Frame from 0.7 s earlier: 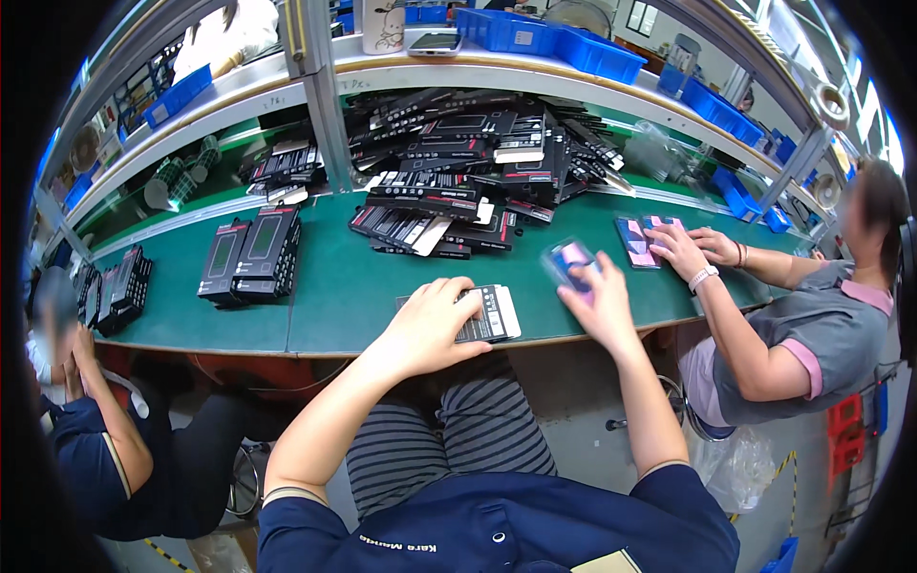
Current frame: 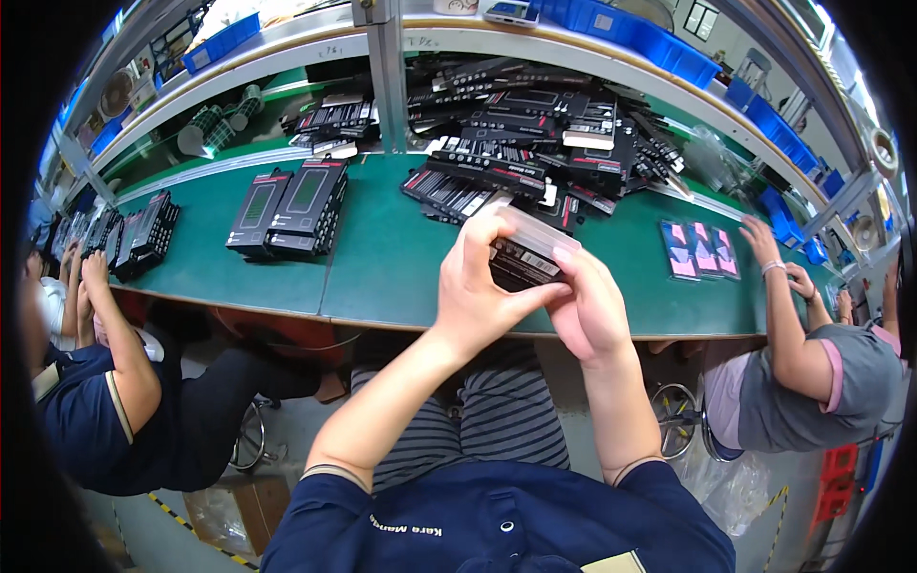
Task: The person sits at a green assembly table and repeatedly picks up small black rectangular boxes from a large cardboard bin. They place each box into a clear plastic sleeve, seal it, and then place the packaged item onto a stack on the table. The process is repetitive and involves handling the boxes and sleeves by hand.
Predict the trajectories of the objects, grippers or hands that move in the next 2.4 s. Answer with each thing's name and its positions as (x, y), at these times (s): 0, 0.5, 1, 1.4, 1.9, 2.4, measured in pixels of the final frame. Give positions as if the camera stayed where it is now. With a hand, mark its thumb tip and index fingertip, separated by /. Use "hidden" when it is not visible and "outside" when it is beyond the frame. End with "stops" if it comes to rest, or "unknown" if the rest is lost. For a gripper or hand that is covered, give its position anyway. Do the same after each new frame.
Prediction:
black retail box: (521, 266) (511, 268) (438, 253) (260, 207) (266, 199) (266, 199)
black retail box: (487, 169) (487, 169) (487, 169) (476, 156) (457, 223) (487, 291)
clear plastic tray with pink and blue item: (678, 249) (678, 249) (678, 249) (678, 249) (678, 249) (610, 279)
left hand: (555, 284)/(506, 224) (495, 239)/(483, 225) (424, 249)/(396, 200) (248, 193)/(237, 190) (416, 303)/(433, 238) (496, 328)/(496, 261)
right hand: (567, 250)/(549, 222) (537, 249)/(550, 237) (448, 335)/(473, 326) (463, 167)/(475, 143) (516, 249)/(505, 239) (608, 298)/(625, 287)

